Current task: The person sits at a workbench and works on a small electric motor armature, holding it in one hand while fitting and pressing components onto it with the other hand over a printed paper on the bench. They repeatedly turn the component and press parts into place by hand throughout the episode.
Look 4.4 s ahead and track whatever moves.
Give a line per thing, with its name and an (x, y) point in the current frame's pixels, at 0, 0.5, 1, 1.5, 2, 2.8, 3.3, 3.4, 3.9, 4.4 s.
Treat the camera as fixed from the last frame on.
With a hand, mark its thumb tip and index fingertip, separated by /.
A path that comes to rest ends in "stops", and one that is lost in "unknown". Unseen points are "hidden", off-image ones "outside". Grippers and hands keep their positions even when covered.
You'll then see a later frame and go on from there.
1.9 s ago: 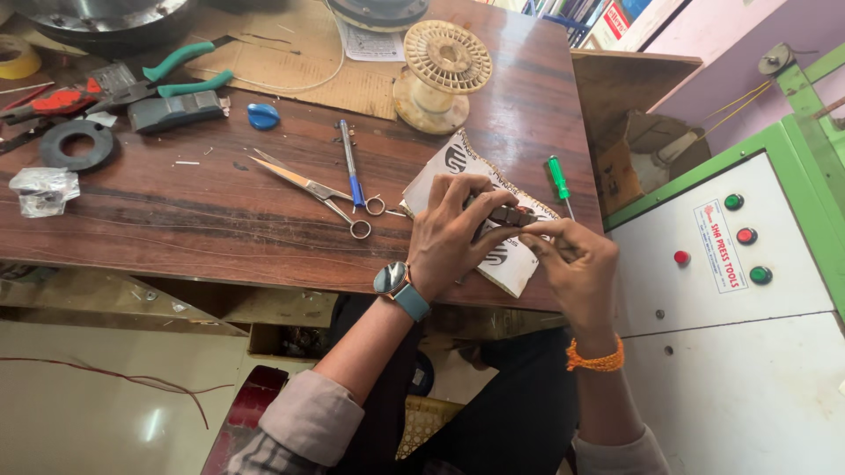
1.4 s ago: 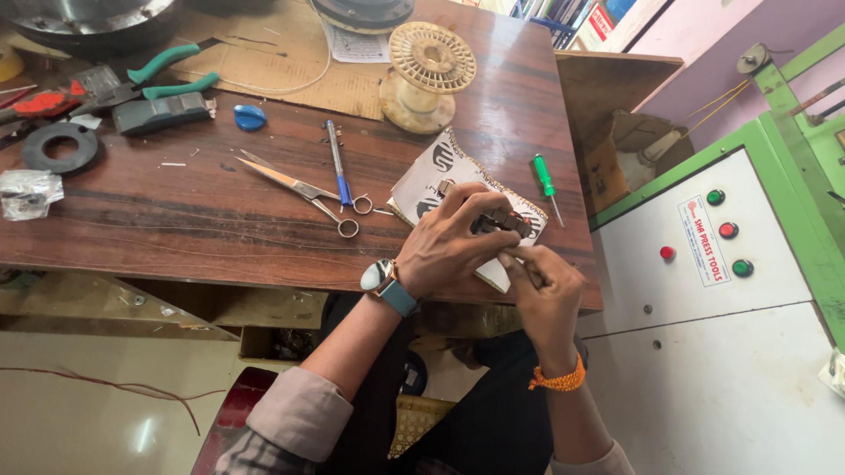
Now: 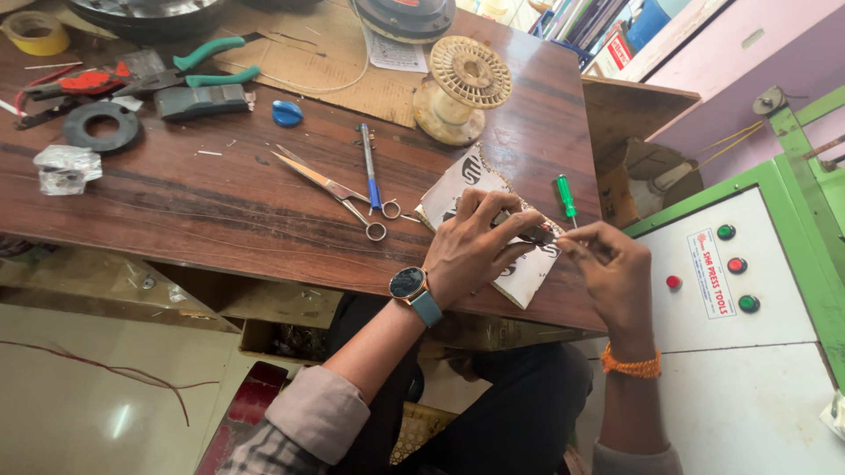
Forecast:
small dark motor armature with copper windings: (531, 231) (528, 238) (538, 241) (540, 240) (534, 241) (537, 247) (535, 241) (534, 240) (530, 239) (526, 238)
left hand: (533, 250)/(540, 217) (522, 262)/(555, 254) (526, 258)/(514, 250) (530, 251)/(522, 239) (537, 255)/(550, 228) (528, 275)/(522, 267) (518, 252)/(511, 244) (521, 253)/(513, 244) (527, 254)/(538, 223) (523, 250)/(532, 226)
right hand: (560, 240)/(563, 237) (532, 266)/(536, 258) (546, 278)/(552, 270) (552, 219)/(551, 214) (566, 259)/(565, 251) (534, 293)/(535, 281) (552, 224)/(554, 217) (546, 220)/(550, 213) (553, 227)/(555, 221) (531, 258)/(536, 251)

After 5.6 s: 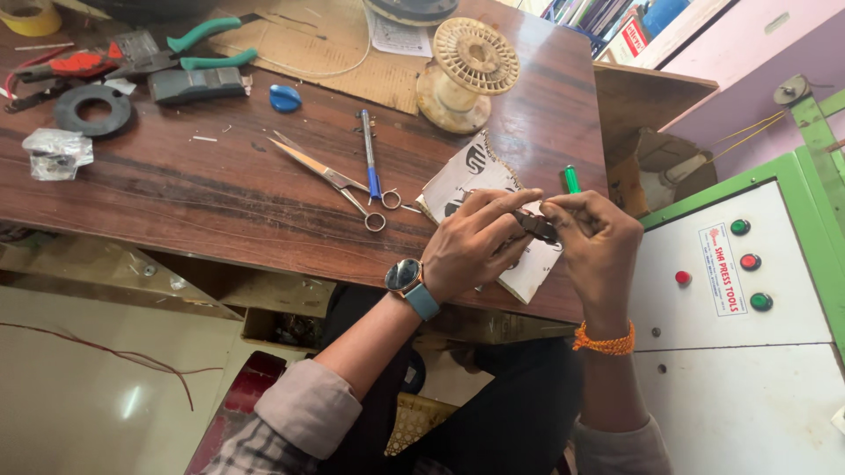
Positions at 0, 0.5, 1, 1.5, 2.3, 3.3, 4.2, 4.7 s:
left hand: (527, 242)/(519, 230) (535, 245)/(545, 206) (528, 239)/(533, 205) (523, 260)/(550, 246) (525, 245)/(518, 232) (522, 238)/(535, 207) (524, 260)/(523, 254) (526, 254)/(510, 241)
right hand: (548, 207)/(551, 204) (560, 208)/(562, 203) (547, 237)/(552, 229) (529, 256)/(532, 259) (558, 220)/(560, 216) (554, 237)/(557, 232) (533, 275)/(536, 267) (546, 254)/(551, 248)

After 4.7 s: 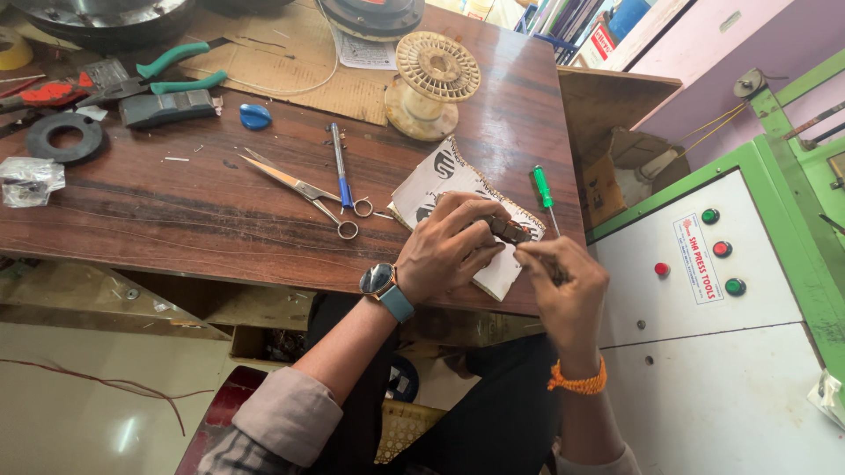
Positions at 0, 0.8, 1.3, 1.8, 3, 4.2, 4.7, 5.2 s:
left hand: (500, 253)/(483, 241) (508, 259)/(512, 217) (504, 243)/(504, 210) (502, 265)/(499, 257) (507, 253)/(514, 211) (507, 266)/(502, 259) (494, 239)/(484, 230) (504, 240)/(496, 218)
right hand: (519, 252)/(523, 245) (518, 202)/(517, 201) (520, 243)/(523, 241) (505, 278)/(511, 269) (526, 214)/(525, 209) (509, 276)/(513, 268) (512, 210)/(516, 206) (516, 207)/(516, 203)

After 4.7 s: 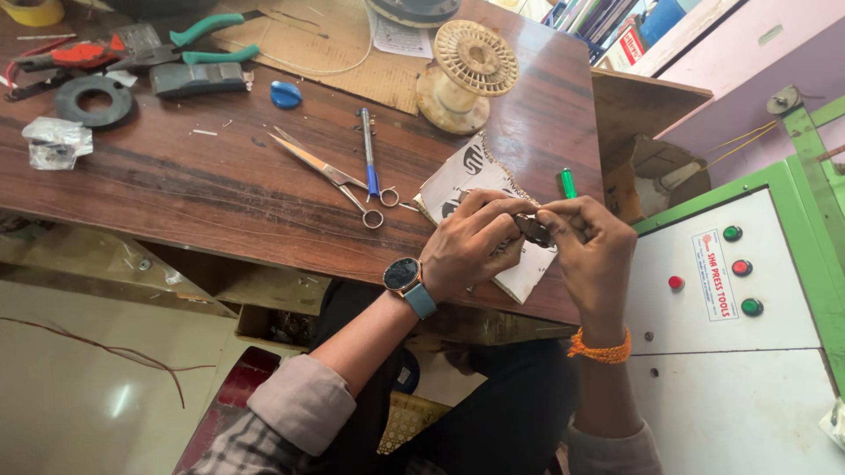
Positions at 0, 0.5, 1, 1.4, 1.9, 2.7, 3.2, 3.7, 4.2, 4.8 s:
left hand: (521, 240)/(513, 230) (531, 241)/(527, 219) (537, 252)/(541, 211) (530, 239)/(532, 215) (520, 253)/(553, 240) (524, 244)/(517, 236) (541, 267)/(553, 227) (537, 250)/(545, 220) (521, 291)/(524, 273) (518, 245)/(515, 233)
right hand: (542, 212)/(546, 208) (546, 209)/(546, 205) (542, 201)/(539, 199) (554, 245)/(557, 238) (514, 278)/(518, 266) (546, 223)/(551, 218) (555, 217)/(554, 214) (546, 265)/(548, 259) (527, 297)/(531, 287) (546, 218)/(551, 216)

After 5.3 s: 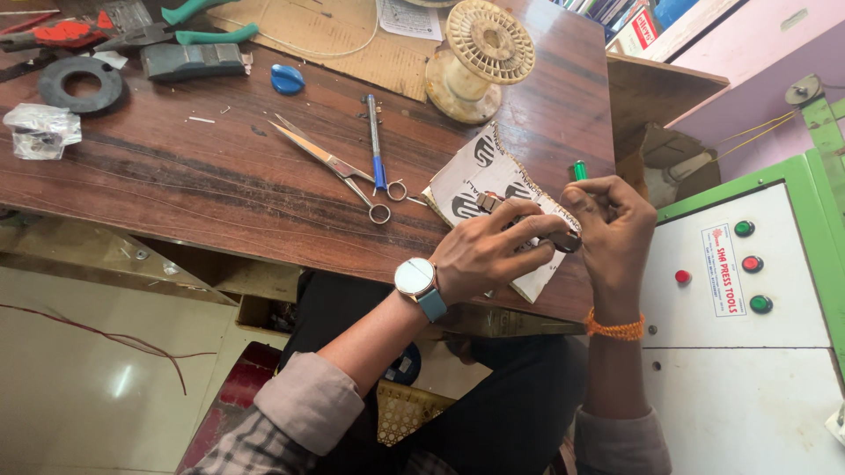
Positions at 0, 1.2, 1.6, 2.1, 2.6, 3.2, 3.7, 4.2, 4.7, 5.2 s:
small dark motor armature with copper windings: (554, 236) (540, 235) (542, 236) (537, 229) (537, 225) (532, 223) (529, 219) (532, 223) (538, 226) (539, 233)
left hand: (532, 251)/(540, 250) (528, 258)/(566, 254) (525, 252)/(568, 239) (515, 266)/(551, 263) (515, 271)/(532, 253) (530, 249)/(515, 249) (526, 243)/(514, 247) (519, 233)/(508, 240) (518, 239)/(553, 203) (544, 254)/(546, 219)
right hand: (569, 188)/(572, 190) (532, 264)/(534, 254) (528, 275)/(527, 262) (525, 276)/(522, 256) (521, 283)/(515, 264) (565, 254)/(571, 245) (560, 220)/(569, 214) (550, 205)/(553, 201) (551, 199)/(553, 193) (558, 252)/(562, 246)

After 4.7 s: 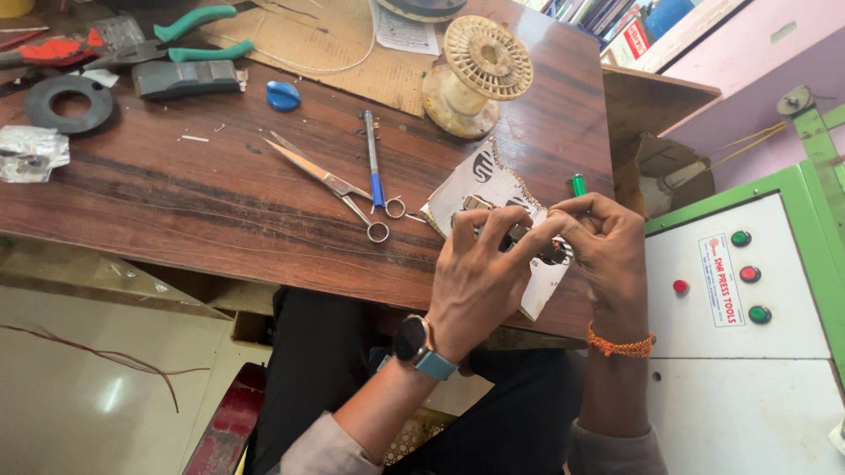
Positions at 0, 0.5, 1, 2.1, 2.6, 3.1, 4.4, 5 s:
left hand: (519, 256)/(554, 222) (545, 271)/(546, 236) (511, 262)/(540, 241) (513, 250)/(506, 250) (518, 251)/(523, 238) (542, 271)/(554, 232) (517, 250)/(504, 250) (524, 248)/(522, 233)
right hand: (551, 215)/(553, 209) (559, 268)/(563, 263) (520, 270)/(527, 265) (540, 217)/(541, 217) (547, 217)/(546, 216) (573, 245)/(574, 241) (568, 235)/(574, 232) (548, 203)/(547, 199)

